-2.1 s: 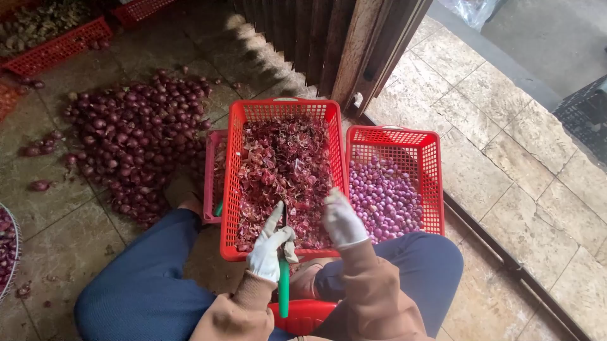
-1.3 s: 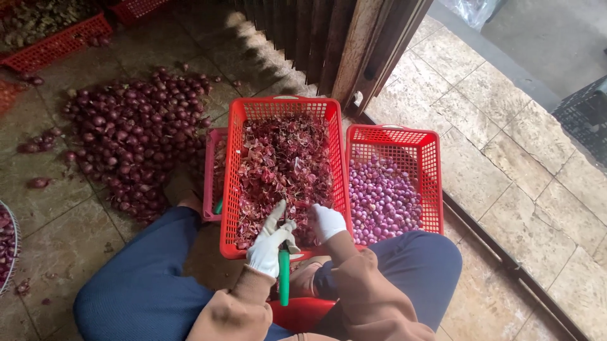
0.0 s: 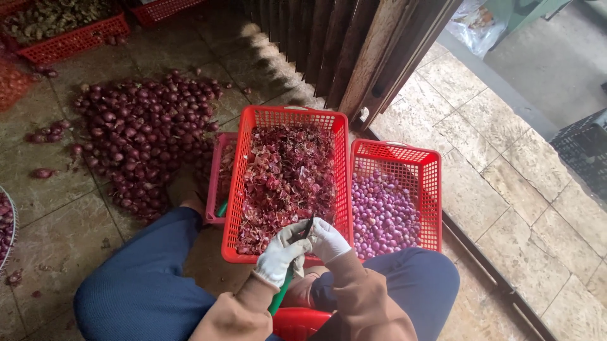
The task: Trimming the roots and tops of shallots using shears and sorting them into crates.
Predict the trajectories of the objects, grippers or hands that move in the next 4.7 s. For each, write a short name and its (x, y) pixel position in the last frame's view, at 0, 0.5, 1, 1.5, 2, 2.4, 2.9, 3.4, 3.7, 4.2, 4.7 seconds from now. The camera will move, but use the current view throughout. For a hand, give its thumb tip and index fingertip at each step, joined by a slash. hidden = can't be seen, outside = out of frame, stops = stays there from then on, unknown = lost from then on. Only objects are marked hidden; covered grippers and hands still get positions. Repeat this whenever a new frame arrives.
left hand: (311, 243)/(313, 222) (306, 239)/(304, 218) (309, 241)/(309, 220) (308, 244)/(308, 217) (310, 247)/(310, 218) (311, 249)/(313, 222) (302, 240)/(304, 217) (310, 248)/(313, 221) (301, 241)/(302, 215) (307, 246)/(310, 215) (306, 243)/(309, 217)
right hand: (312, 225)/(306, 224) (312, 225)/(302, 220) (310, 228)/(308, 218) (314, 225)/(314, 220) (313, 227)/(311, 213) (315, 228)/(313, 214) (313, 227)/(313, 219) (317, 226)/(318, 223) (316, 226)/(314, 216) stops

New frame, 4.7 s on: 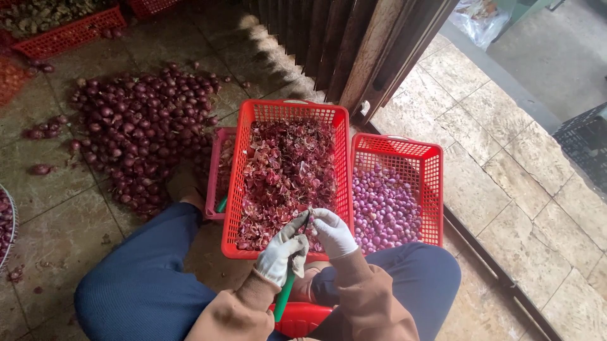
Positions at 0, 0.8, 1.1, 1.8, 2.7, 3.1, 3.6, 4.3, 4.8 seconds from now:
green-handled knife: (292, 266) (292, 264) (289, 265) (289, 263) (274, 258) (277, 260) (290, 258) (272, 240) (254, 219)
small purple shallot: hidden hidden hidden hidden (284, 208) (283, 206) (302, 207) (280, 189) (275, 175)
left hand: (305, 239)/(309, 213) (302, 233)/(301, 215) (298, 233)/(296, 208) (301, 236)/(295, 208) (282, 237)/(271, 209) (289, 236)/(280, 204) (301, 229)/(300, 203) (279, 209)/(280, 188) (272, 194)/(273, 167)
right hand: (315, 223)/(312, 213) (308, 227)/(309, 210) (337, 212)/(336, 202) (322, 225)/(319, 218) (290, 213)/(281, 209) (285, 211)/(280, 203) (302, 212)/(304, 208) (282, 194)/(285, 189) (278, 176)/(278, 169)

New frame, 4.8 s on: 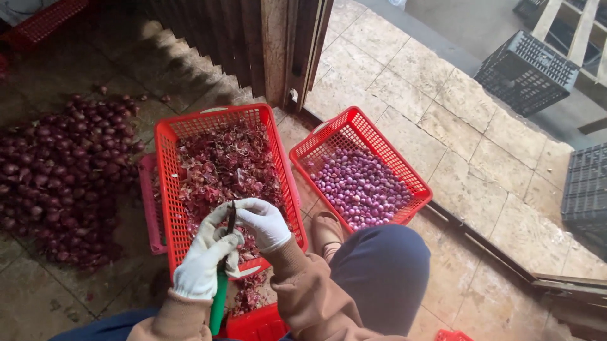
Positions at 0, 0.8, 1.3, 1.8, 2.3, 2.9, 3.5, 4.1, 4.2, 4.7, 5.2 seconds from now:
green-handled knife: (223, 268) (247, 279) (244, 280) (256, 280) (257, 283) stops
small purple shallot: (234, 212) (252, 231) (256, 232) (275, 232) (277, 233) (273, 236) stops
left hand: (235, 236)/(229, 206) (252, 249)/(246, 228) (258, 252)/(255, 232) (271, 257)/(269, 229) (272, 260)/(268, 225) (269, 256)/(270, 231) (270, 264)/(268, 230) (260, 260)/(260, 230) (265, 258)/(265, 229) stops
right hand: (238, 213)/(236, 205) (252, 231)/(256, 229) (257, 235)/(250, 225) (275, 235)/(275, 226) (279, 233)/(279, 229) (273, 239)/(278, 227) (276, 239)/(274, 227) stops

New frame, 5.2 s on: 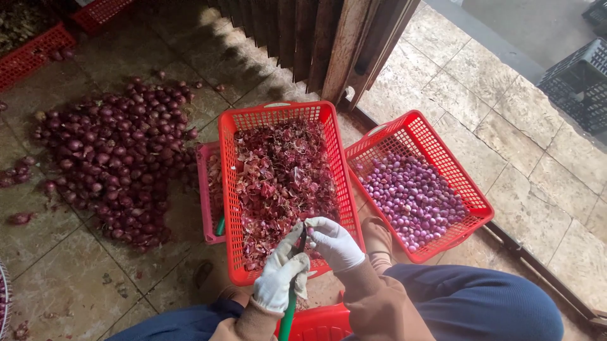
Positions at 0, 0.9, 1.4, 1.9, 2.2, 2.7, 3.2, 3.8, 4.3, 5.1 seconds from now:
green-handled knife: (293, 282) (296, 285) (292, 284) (283, 275) (285, 272) (285, 268) (291, 272) (288, 274) (291, 271) (279, 270)
left hand: (305, 258)/(303, 225) (311, 262)/(309, 226) (299, 252)/(293, 221) (282, 248)/(278, 224) (283, 243)/(283, 220) (281, 239)/(277, 217) (306, 252)/(300, 225) (296, 248)/(295, 221) (306, 249)/(301, 225) (286, 238)/(280, 214)
right hand: (313, 235)/(309, 224) (312, 236)/(311, 215) (346, 210)/(334, 197) (329, 238)/(326, 232) (322, 238)/(319, 230) (305, 224)/(303, 221) (308, 229)/(308, 222) (311, 222)/(310, 218) (304, 233)/(307, 233) (304, 235)/(297, 221)

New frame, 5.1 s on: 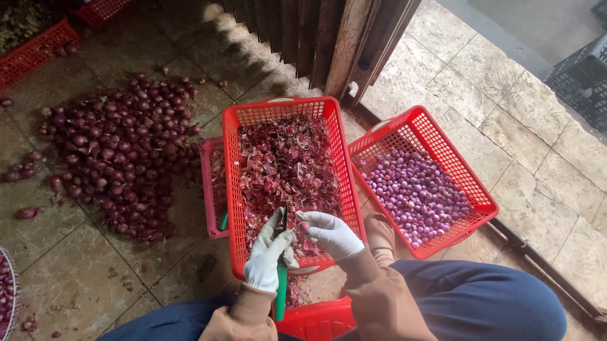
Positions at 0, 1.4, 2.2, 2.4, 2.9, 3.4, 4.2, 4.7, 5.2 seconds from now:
green-handled knife: (282, 264) (293, 273) (291, 268) stops
small purple shallot: (303, 224) (308, 220) (305, 222) (309, 224) (307, 224) (308, 221) (315, 215) hidden hidden
left hand: (288, 232)/(282, 209) (307, 252)/(301, 214) (302, 242)/(300, 213) (308, 248)/(304, 215) (305, 251)/(301, 215) (298, 244)/(295, 213) (295, 241)/(287, 210) (295, 241)/(282, 209) (298, 242)/(289, 211)
right hand: (306, 230)/(299, 216) (309, 228)/(305, 204) (308, 224)/(301, 205) (310, 225)/(306, 214) (310, 227)/(304, 211) (315, 222)/(310, 212) (322, 216)/(316, 204) (327, 243)/(319, 238) (321, 240)/(313, 234)

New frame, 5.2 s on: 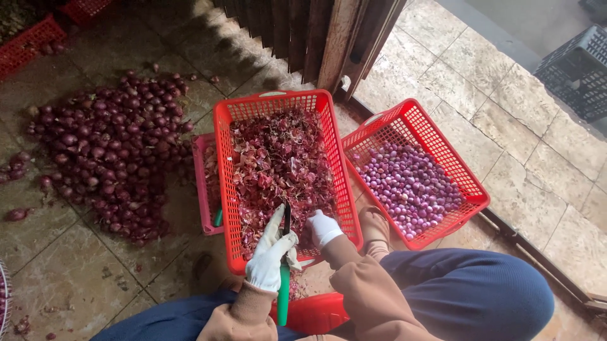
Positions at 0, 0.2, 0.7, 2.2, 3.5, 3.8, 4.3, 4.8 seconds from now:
small purple shallot: (309, 223) (308, 210) (308, 216) (302, 219) stops
left hand: (294, 236)/(284, 205) (293, 235)/(282, 206) (306, 245)/(303, 212) (305, 239)/(307, 219) (305, 244)/(300, 213) (298, 241)/(297, 212) (295, 241)/(294, 211) (285, 239)/(285, 210)
right hand: (317, 234)/(309, 229) (316, 221)/(301, 199) (307, 216)/(307, 213) (301, 222)/(292, 206) (304, 220)/(306, 210) (306, 222)/(304, 211) (306, 221)/(302, 212) (310, 218)/(303, 208)

